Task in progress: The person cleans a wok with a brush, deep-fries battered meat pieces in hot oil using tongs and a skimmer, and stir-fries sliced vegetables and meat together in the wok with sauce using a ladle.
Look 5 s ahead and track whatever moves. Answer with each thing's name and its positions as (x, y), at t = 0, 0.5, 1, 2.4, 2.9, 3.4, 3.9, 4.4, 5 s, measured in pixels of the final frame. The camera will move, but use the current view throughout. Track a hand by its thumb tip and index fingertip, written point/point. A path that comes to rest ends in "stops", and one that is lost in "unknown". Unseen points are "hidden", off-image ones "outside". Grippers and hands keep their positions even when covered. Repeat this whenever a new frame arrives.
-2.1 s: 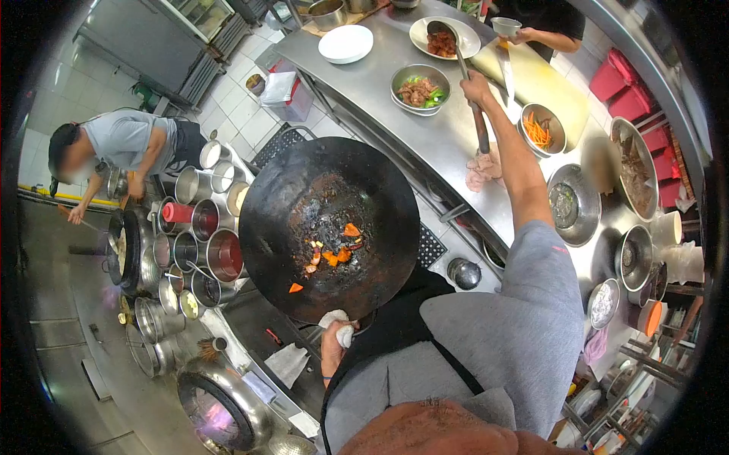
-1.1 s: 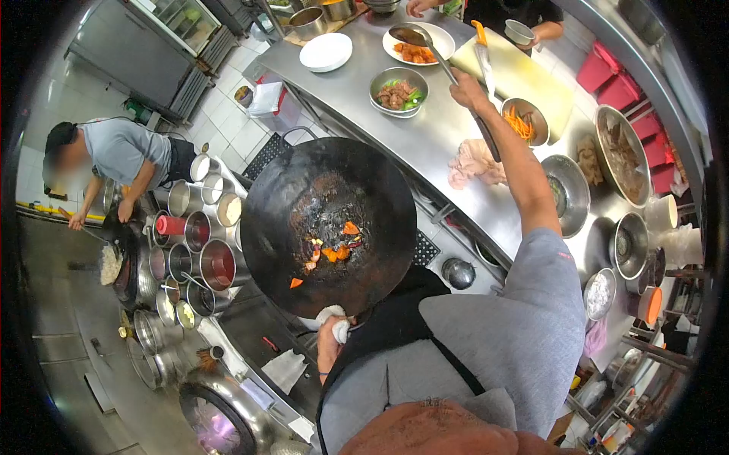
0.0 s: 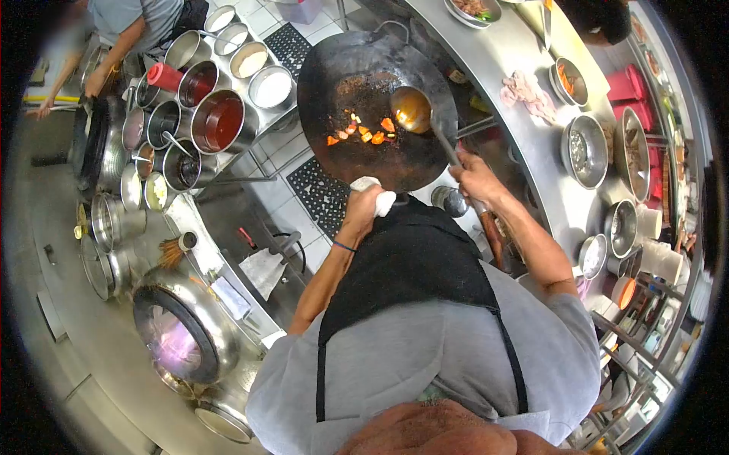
black wok: (377, 110) (387, 129) (391, 129) (378, 123) (395, 130) (377, 115) (360, 110) (352, 116) (182, 252)
steel ladle with dark wooden handle: (449, 154) (413, 185) (427, 186) (447, 170) (435, 142) (523, 15) (520, 3) outside (275, 208)
crumpled white cloth: (375, 195) (376, 207) (375, 206) (377, 186) (379, 186) (374, 184) (373, 188) (366, 214) (246, 341)
left hand: (380, 188)/(382, 189) (381, 198)/(385, 202) (379, 197)/(382, 201) (381, 179)/(383, 182) (384, 176)/(385, 182) (376, 176)/(380, 179) (376, 185)/(377, 187) (365, 207)/(369, 211) (236, 331)/(242, 327)
right hand: (450, 171)/(448, 163) (438, 200)/(423, 197) (450, 204)/(436, 200) (450, 183)/(452, 186) (461, 163)/(444, 159) (520, 19)/(516, 15) (521, 10)/(519, 2) (526, 6)/(524, 6) (343, 230)/(337, 226)

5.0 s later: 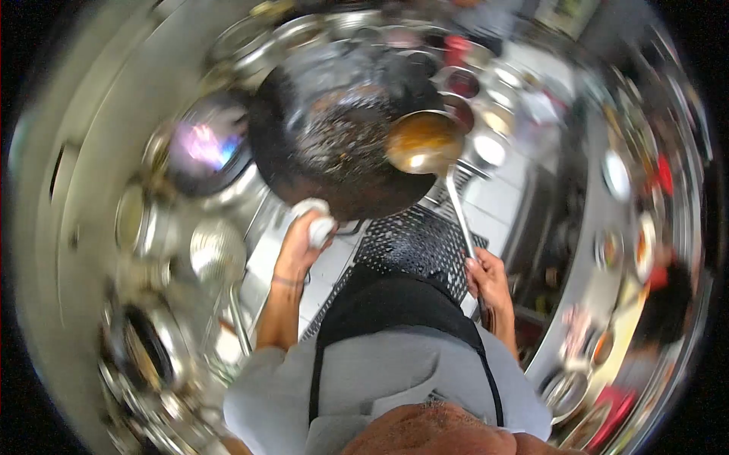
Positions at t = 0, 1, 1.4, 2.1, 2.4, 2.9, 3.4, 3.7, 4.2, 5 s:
black wok: (345, 129) (209, 148) (209, 148) (209, 148) (209, 148) (209, 148) (209, 148) (209, 148) (213, 145) (211, 140)
steel ladle with dark wooden handle: (454, 202) (270, 135) (270, 128) (191, 239) (139, 238) (135, 214) (120, 136) (178, 122) (230, 132) (183, 138)
crumpled white cloth: (316, 222) (227, 183) (268, 240) (271, 248) stops
left hand: (317, 209)/(324, 213) (223, 174)/(231, 176) (273, 239)/(255, 243) (187, 278)/(165, 274) (177, 347)/(160, 338) outside (222, 410)/(232, 406) (221, 202)/(218, 189) (236, 143)/(236, 150) (216, 308)/(205, 311)
right hand: (468, 260)/(462, 254) (288, 139)/(284, 148) (307, 137)/(306, 150) (238, 224)/(230, 221) (171, 228)/(171, 226) (135, 212)/(137, 208) (119, 112)/(122, 127) (182, 91)/(186, 112) (242, 118)/(242, 131) (207, 132)/(203, 126)

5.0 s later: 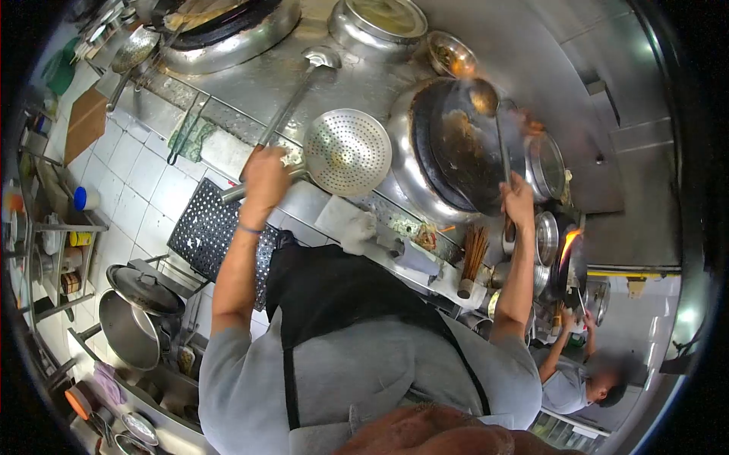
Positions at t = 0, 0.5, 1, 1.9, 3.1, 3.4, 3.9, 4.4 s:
steel ladle with dark wooden handle: (502, 146) (404, 31) (454, 41) (506, 200) (467, 180) (470, 181) (471, 180) (477, 181)
bamboo wok brush: (472, 260) (472, 260) (472, 260) (477, 255) (467, 151) (468, 156) (472, 156) (466, 149)
large perforated steel skimmer: (344, 154) (341, 151) (356, 109) stops
left hand: (291, 167)/(286, 148) (293, 238)/(285, 230) (323, 190)/(311, 180) (492, 198)/(491, 215) (439, 176)/(454, 185) (445, 179)/(459, 188) (446, 180)/(459, 190) (452, 181)/(462, 190)
right hand: (503, 185)/(508, 173) (412, 42)/(413, 48) (498, 64)/(473, 61) (467, 268)/(479, 264) (493, 180)/(497, 167) (485, 181)/(493, 168) (486, 180)/(495, 166) (480, 177)/(489, 164)

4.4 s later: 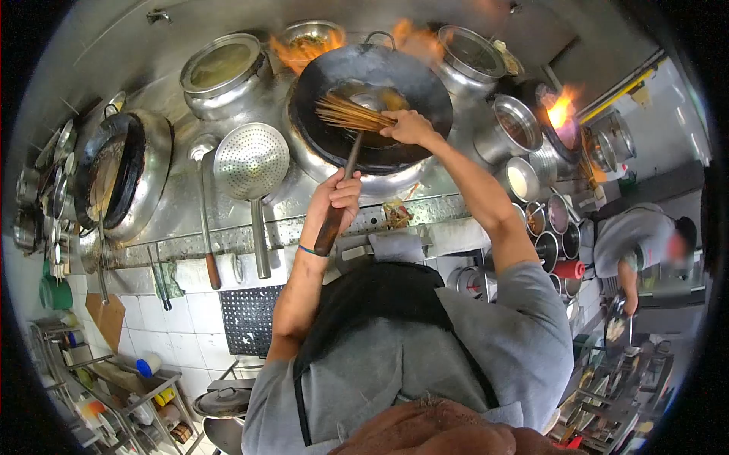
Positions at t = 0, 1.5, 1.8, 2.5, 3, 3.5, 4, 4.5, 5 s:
steel ladle with dark wooden handle: (352, 158) (310, 165) (309, 169) (418, 170) (483, 207) (463, 222) stops
bamboo wok brush: (358, 116) (389, 85) (416, 99) (508, 179) (511, 180) (373, 142) (349, 95) (339, 103) (342, 125)
left hand: (343, 170)/(353, 173) (286, 215)/(288, 207) (290, 224)/(296, 218) (403, 222)/(399, 204) (482, 241)/(481, 227) (370, 262)/(369, 246) (249, 257)/(249, 245) (248, 253)/(242, 244) (249, 257)/(244, 251)
right hand: (386, 131)/(387, 112) (424, 128)/(436, 110) (440, 138)/(452, 126) (502, 202)/(494, 197) (507, 210)/(501, 202) (400, 150)/(400, 137) (366, 107)/(375, 95) (361, 126)/(371, 113) (370, 143)/(377, 130)

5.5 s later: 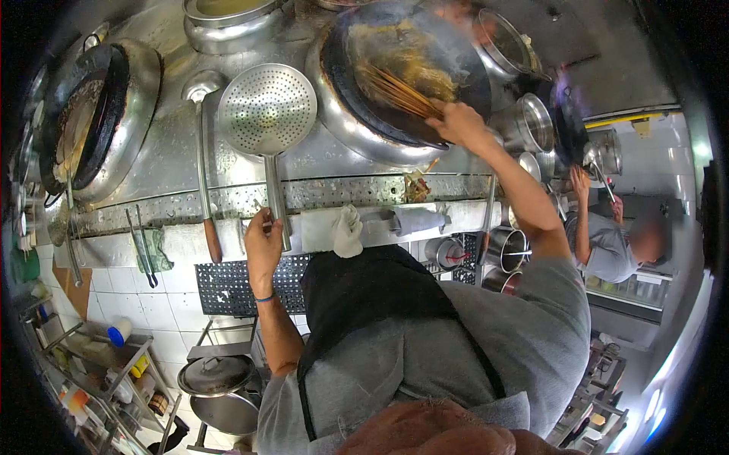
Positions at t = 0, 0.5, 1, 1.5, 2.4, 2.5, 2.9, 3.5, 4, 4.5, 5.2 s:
black wok: (406, 74) (406, 74) (406, 74) (406, 74) (441, 116) (438, 114) (462, 100) (435, 117) (411, 82) (413, 74) (410, 72)
bamboo wok brush: (402, 93) (410, 101) (378, 52) (436, 121) (468, 186) (469, 187) (468, 185) (511, 175) (437, 87) (404, 49) (413, 85)
large perforated steel skimmer: (268, 114) (269, 125) (268, 140) stops
left hand: (278, 220)/(269, 210) (281, 222)/(264, 206) (295, 245)/(276, 234) (417, 190)/(417, 174) (465, 184)/(447, 176) (467, 183)/(447, 173) (466, 164)/(439, 168) (475, 126)/(449, 137) (456, 162)/(446, 160) (465, 150)/(453, 150) (462, 148)/(451, 151)
right hand: (431, 118)/(439, 105) (436, 126)/(438, 107) (405, 82)/(411, 68) (478, 145)/(473, 123) (468, 211)/(478, 203) (467, 211)/(477, 203) (463, 211)/(477, 203) (524, 195)/(513, 193) (467, 126)/(457, 99) (422, 78)/(428, 64) (450, 110)/(439, 92)

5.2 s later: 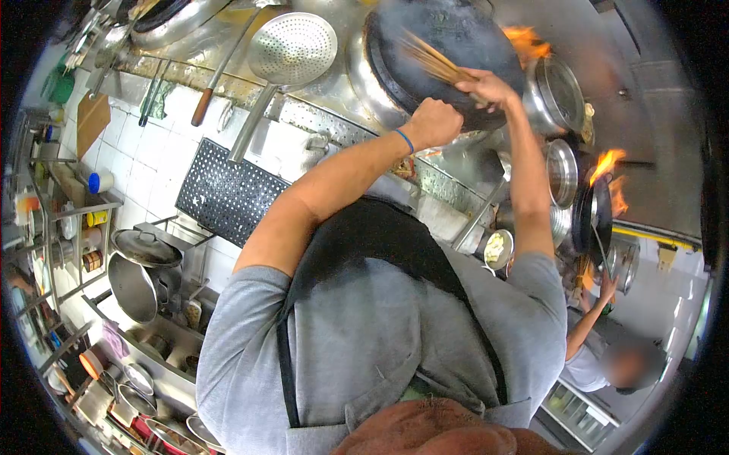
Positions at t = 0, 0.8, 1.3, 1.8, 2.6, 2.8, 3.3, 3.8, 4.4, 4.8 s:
bamboo wok brush: (440, 64) (459, 77) (519, 162) (473, 190) (473, 190) (473, 190) (473, 190) hidden hidden hidden
wire mesh strainer: hidden hidden hidden (127, 25) (127, 25) (127, 25) (127, 25) (145, 8) outside outside
left hand: (455, 128)/(444, 128) (455, 127)/(445, 126) (455, 128)/(447, 128) (449, 130)/(452, 124) (189, 269)/(186, 265) (243, 308)/(242, 307) (227, 258)/(227, 255) (175, 256)/(179, 257) (196, 255)/(200, 259) (154, 213)/(157, 211)
right hand: (458, 87)/(459, 75) (466, 103)/(474, 88) (506, 185)/(507, 187) (408, 235)/(410, 229) (373, 216)/(391, 215) (374, 218)/(383, 219) (244, 210)/(243, 207) (108, 59)/(129, 29) outside outside

